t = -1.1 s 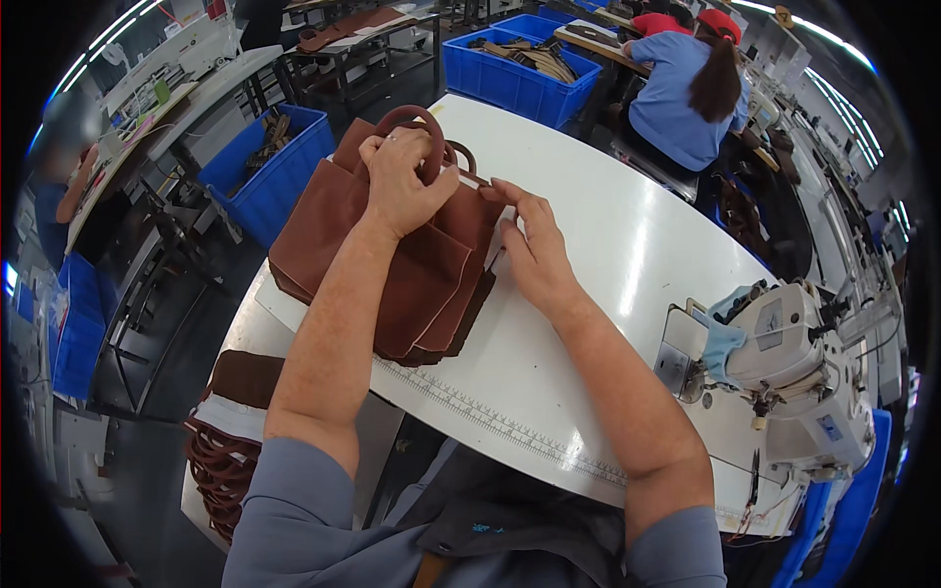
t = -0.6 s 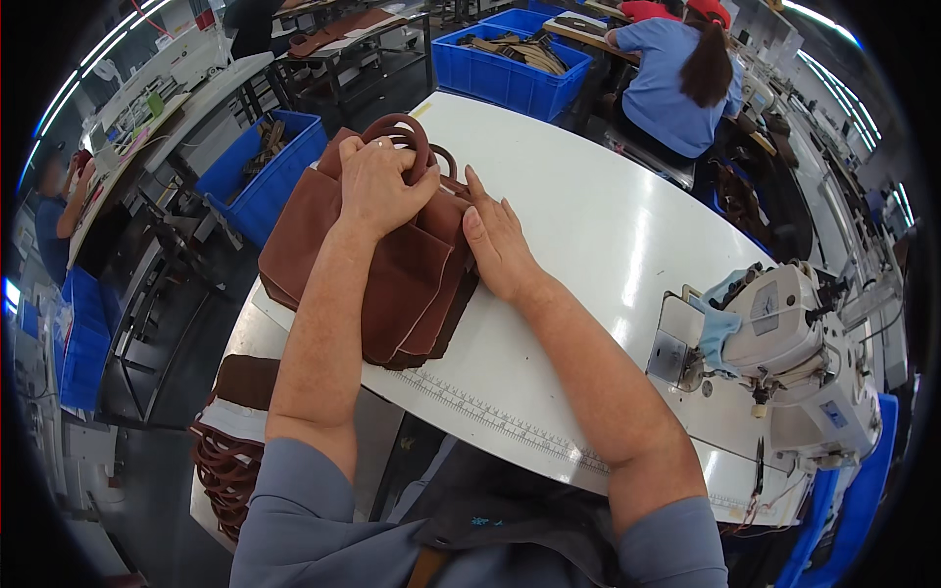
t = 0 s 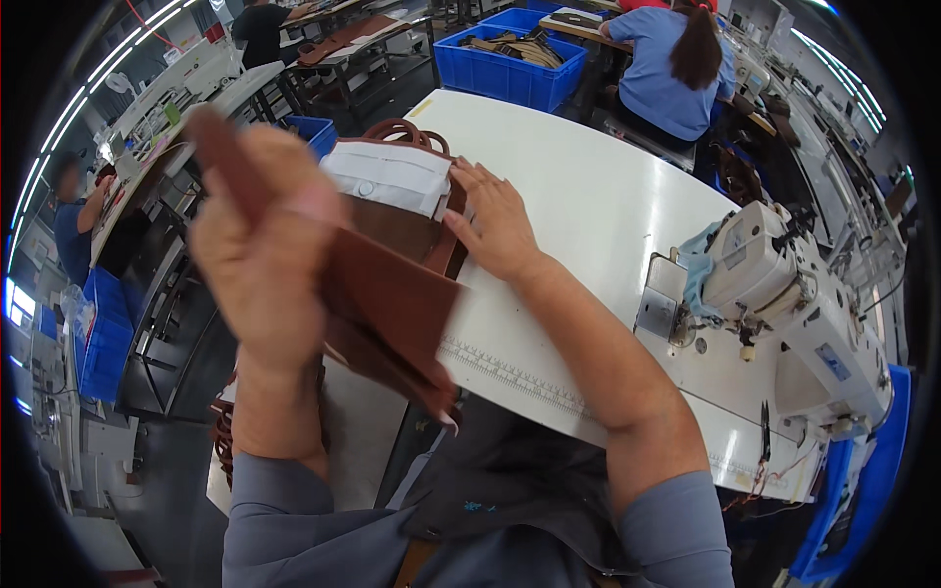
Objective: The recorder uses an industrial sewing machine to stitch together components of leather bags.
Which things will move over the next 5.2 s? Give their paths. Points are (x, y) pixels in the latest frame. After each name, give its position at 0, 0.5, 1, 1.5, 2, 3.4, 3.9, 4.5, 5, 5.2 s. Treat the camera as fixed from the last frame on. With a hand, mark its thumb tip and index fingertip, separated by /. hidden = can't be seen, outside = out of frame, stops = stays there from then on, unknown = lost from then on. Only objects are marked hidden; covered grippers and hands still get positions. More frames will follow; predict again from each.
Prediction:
brown leather bag panel with handle and white lining: (368, 294) (570, 415) (598, 444) (608, 448) (612, 454) (619, 476) (623, 482) (610, 445) (613, 415) (619, 413)
left hand: (307, 182)/(318, 197) (621, 512)/(609, 494) (645, 376)/(642, 349) (677, 394)/(682, 367) (647, 411)/(638, 398) (617, 459)/(615, 447) (626, 466)/(615, 455) (645, 393)/(643, 381) (651, 316)/(645, 306) (653, 317)/(651, 310)
right hand: (448, 212)/(456, 167) (646, 336)/(626, 331) (648, 383)/(651, 357) (663, 414)/(663, 404) (678, 417)/(683, 406) (656, 468)/(671, 465) (659, 476)/(676, 476) (672, 405)/(684, 386) (680, 350)/(674, 343) (680, 351)/(679, 339)

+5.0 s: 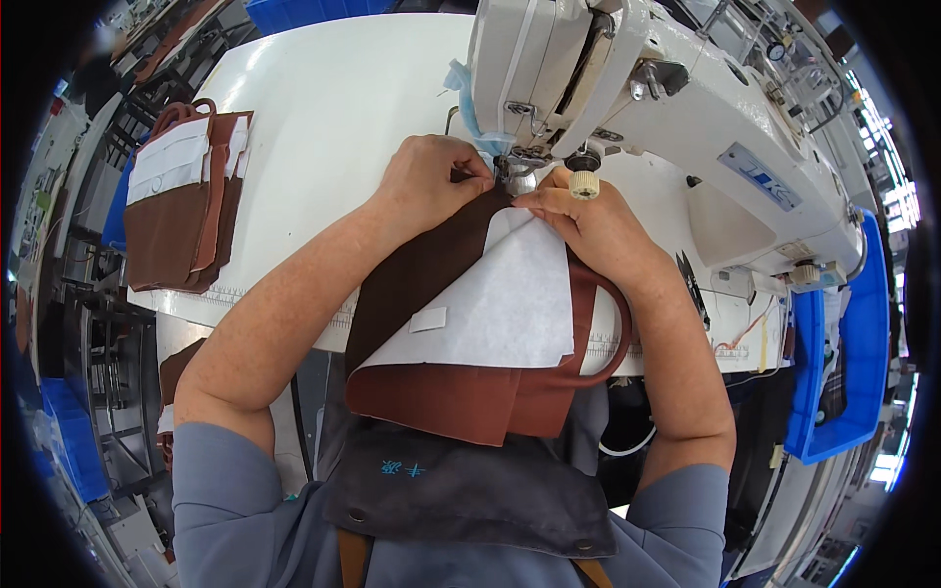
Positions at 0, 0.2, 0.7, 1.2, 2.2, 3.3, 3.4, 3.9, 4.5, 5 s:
brown leather bag panel with handle and white lining: (470, 316) (475, 312) (474, 309) (471, 300) (391, 194) (394, 179) (393, 177) (395, 172) (399, 157) (400, 158)
left hand: (484, 184)/(477, 175) (488, 185)/(486, 177) (490, 177)/(482, 169) (484, 170)/(478, 164) (480, 221)/(482, 177) (461, 214)/(488, 199) (463, 206)/(490, 196) (476, 207)/(490, 199) (483, 181)/(492, 179) (482, 184)/(492, 181)
right hand: (535, 215)/(524, 208) (533, 216)/(530, 202) (543, 205)/(524, 191) (541, 199)/(520, 186) (504, 244)/(512, 205) (510, 235)/(516, 202) (507, 231)/(514, 204) (515, 227)/(517, 211) (531, 204)/(539, 188) (590, 151)/(567, 176)

